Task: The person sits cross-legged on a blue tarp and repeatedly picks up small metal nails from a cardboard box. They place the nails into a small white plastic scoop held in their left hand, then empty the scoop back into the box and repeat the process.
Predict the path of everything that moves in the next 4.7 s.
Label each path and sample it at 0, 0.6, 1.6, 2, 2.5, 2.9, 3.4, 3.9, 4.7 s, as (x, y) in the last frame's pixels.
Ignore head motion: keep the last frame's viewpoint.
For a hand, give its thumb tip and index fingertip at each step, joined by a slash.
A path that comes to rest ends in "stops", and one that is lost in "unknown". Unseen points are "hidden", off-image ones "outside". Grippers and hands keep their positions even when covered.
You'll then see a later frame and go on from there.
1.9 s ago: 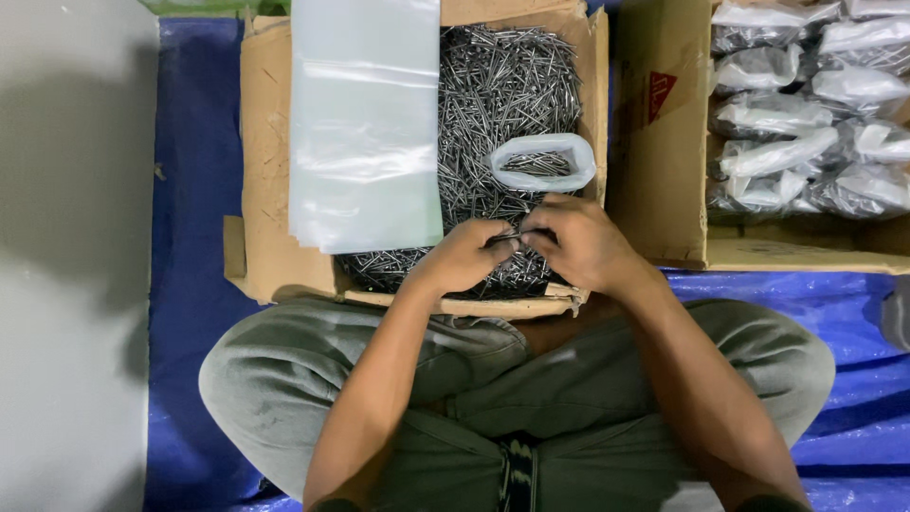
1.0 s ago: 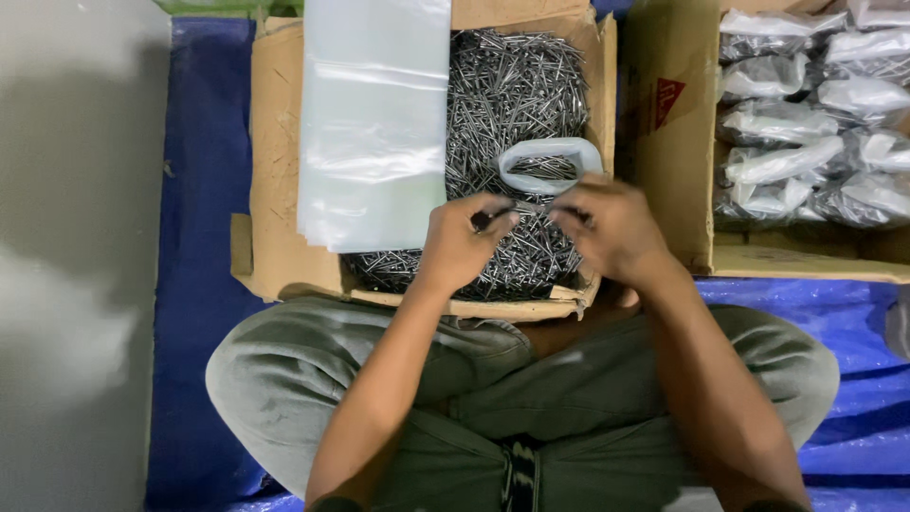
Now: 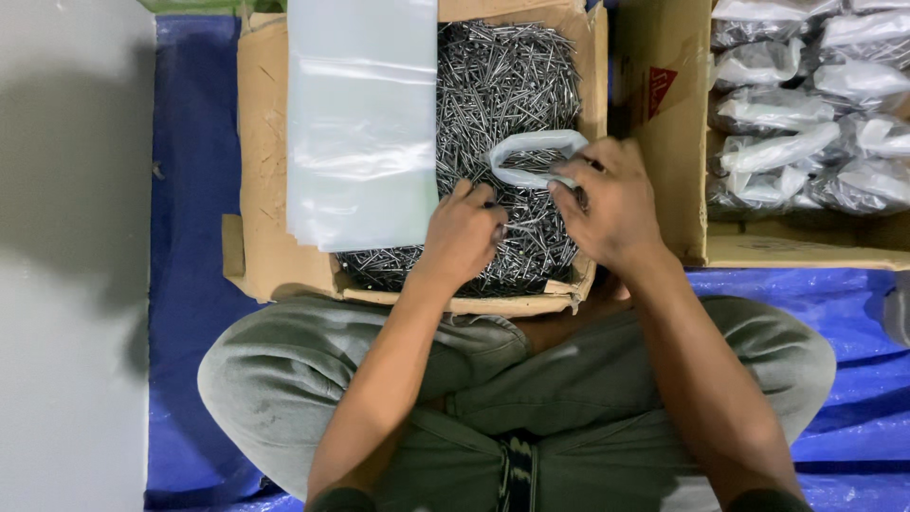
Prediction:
small bunch of metal nails: hidden hidden hidden hidden hidden hidden (525, 224) (525, 209) (512, 209)
left hand: (493, 238)/(502, 232) (509, 220)/(513, 209) (515, 218)/(529, 199) (512, 211)/(515, 203) (517, 251)/(536, 230) (528, 241)/(530, 241) (517, 232)/(522, 230) (519, 216)/(528, 206) (506, 212)/(516, 204)
right hand: (554, 188)/(557, 175) (540, 213)/(528, 198) (541, 205)/(535, 209) (539, 206)/(538, 199) (551, 166)/(561, 149) (550, 171)/(559, 154) (555, 179)/(558, 170) (542, 214)/(543, 198) (560, 159)/(562, 152)

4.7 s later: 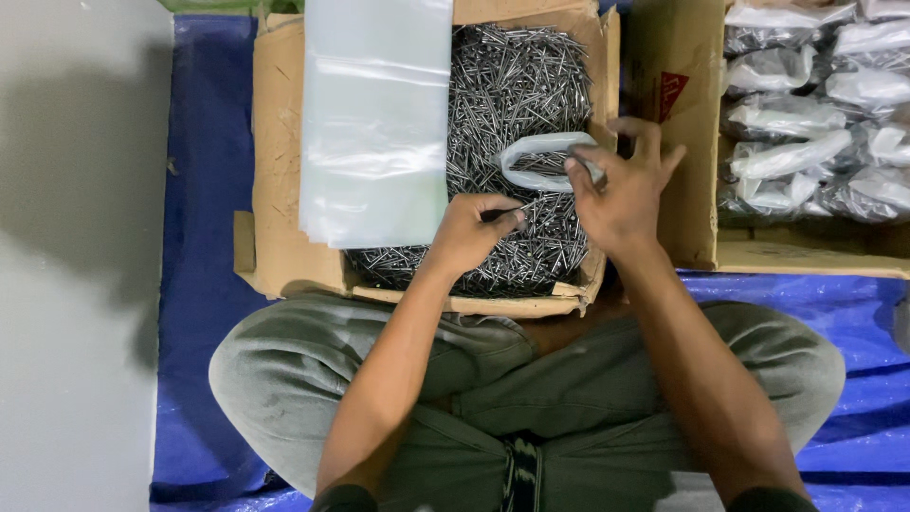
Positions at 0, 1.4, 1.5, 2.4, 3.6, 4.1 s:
left hand: (517, 212)/(527, 204) (485, 177)/(495, 167) (483, 176)/(493, 166) (499, 192)/(518, 163) (484, 210)/(499, 202) (526, 201)/(532, 193)
right hand: (572, 160)/(574, 153) (576, 159)/(579, 162) (578, 158)/(580, 162) (540, 202)/(559, 179) (563, 200)/(564, 187) (545, 211)/(547, 185)

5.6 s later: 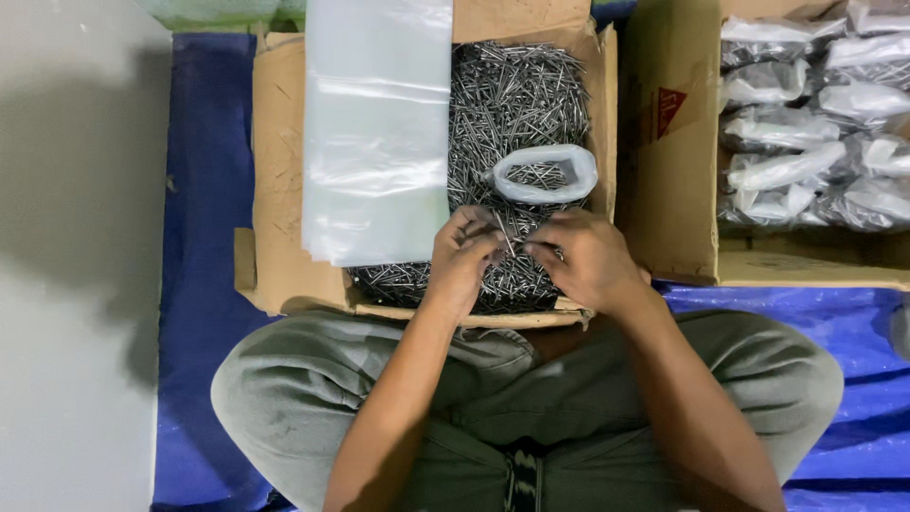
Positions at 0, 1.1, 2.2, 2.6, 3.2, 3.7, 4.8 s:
left hand: (503, 236)/(493, 222) (488, 282)/(500, 257) (512, 275)/(507, 259) (512, 278)/(511, 256) (504, 278)/(506, 263) (505, 280)/(506, 263) (511, 238)/(519, 230)
right hand: (531, 246)/(532, 248) (563, 179)/(570, 169) (558, 191)/(562, 181) (563, 191)/(569, 180) (562, 193)/(565, 184) (562, 194)/(567, 185) (531, 218)/(522, 209)

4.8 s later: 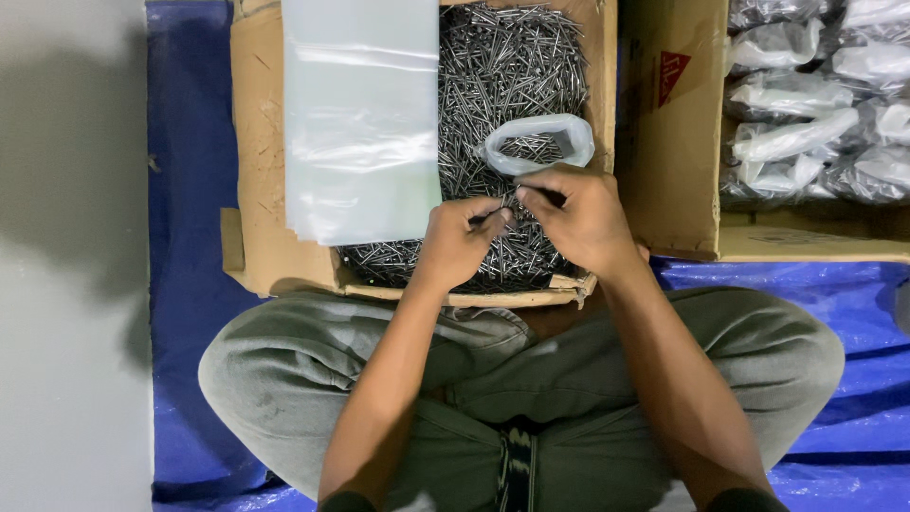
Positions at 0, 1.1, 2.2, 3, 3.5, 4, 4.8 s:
small bunch of metal nails: (510, 202) (495, 209) (491, 192) hidden hidden hidden hidden
left hand: (504, 214)/(512, 205) (499, 201)/(512, 191) (491, 194)/(495, 185) (509, 214)/(491, 190) (504, 210)/(498, 203) (496, 210)/(493, 200) (509, 220)/(513, 211)
right hand: (523, 192)/(514, 182) (571, 140)/(579, 131) (505, 204)/(499, 197) (551, 170)/(558, 149) (556, 169)/(563, 149) (561, 163)/(568, 151) (515, 200)/(506, 190)

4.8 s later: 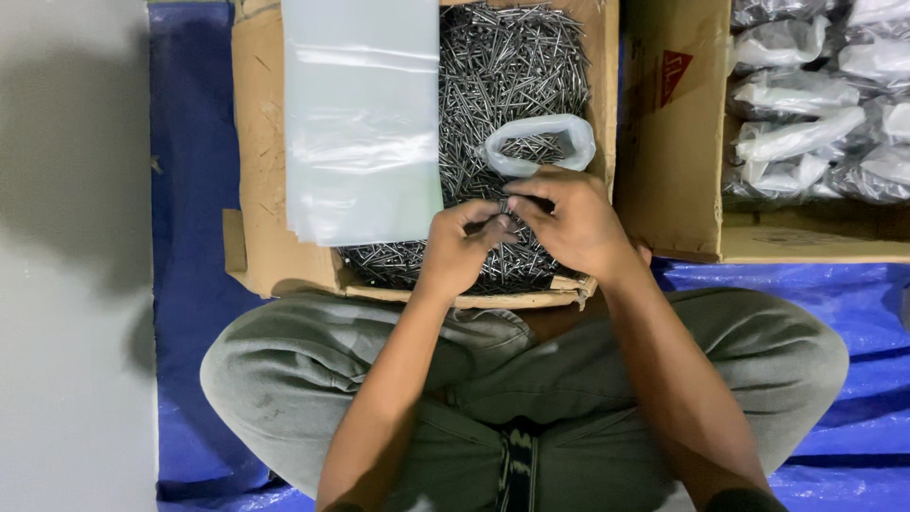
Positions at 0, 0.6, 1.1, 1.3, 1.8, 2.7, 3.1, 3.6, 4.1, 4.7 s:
small bunch of metal nails: (506, 210) (521, 216) (517, 217) (513, 218) (558, 146) hidden hidden hidden hidden hidden
left hand: (509, 221)/(513, 213) (521, 239)/(523, 223) (525, 231)/(524, 216) (525, 234)/(523, 217) (512, 221)/(514, 206) (495, 228)/(502, 204) (503, 231)/(511, 204) (508, 206)/(513, 200) (514, 212)/(519, 203) (525, 211)/(525, 198)
right hand: (515, 201)/(505, 191) (532, 196)/(535, 195) (564, 146)/(566, 140) (520, 208)/(518, 202) (575, 146)/(583, 148) (580, 139)/(582, 133) (572, 143)/(576, 140) (576, 146)/(572, 147) (524, 195)/(510, 181) (522, 195)/(520, 184)

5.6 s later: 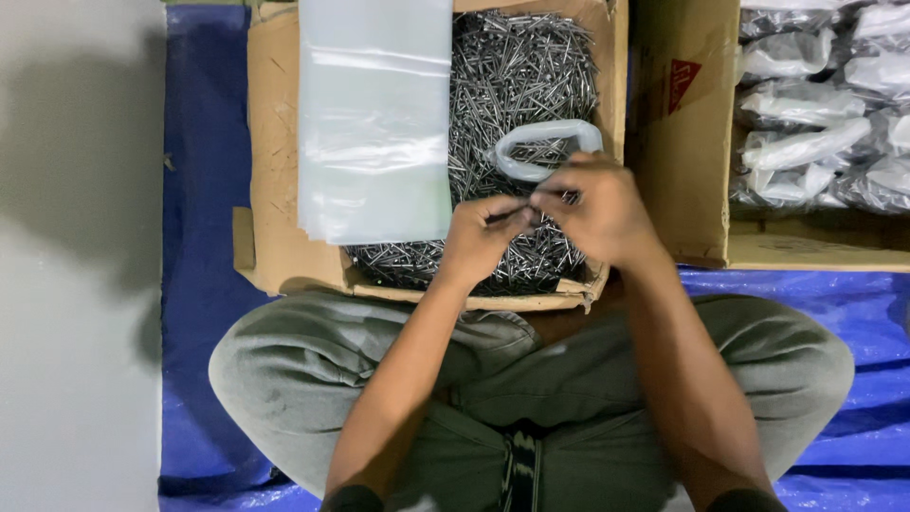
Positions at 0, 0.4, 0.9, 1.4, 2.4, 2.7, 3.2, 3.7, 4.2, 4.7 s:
left hand: (533, 215)/(534, 200) (489, 191)/(512, 154) (490, 183)/(500, 172) (503, 194)/(523, 160) (515, 199)/(528, 151) (523, 194)/(528, 151) (494, 168)/(499, 170) (495, 165)/(503, 158) (475, 175)/(499, 135) (431, 223)/(449, 186)
right hand: (530, 200)/(533, 195) (566, 165)/(566, 158) (591, 159)/(587, 153) (548, 179)/(552, 173) (561, 181)/(552, 174) (572, 174)/(569, 158) (586, 166)/(580, 167) (563, 168)/(574, 158) (574, 137)/(583, 120) (551, 152)/(557, 142)

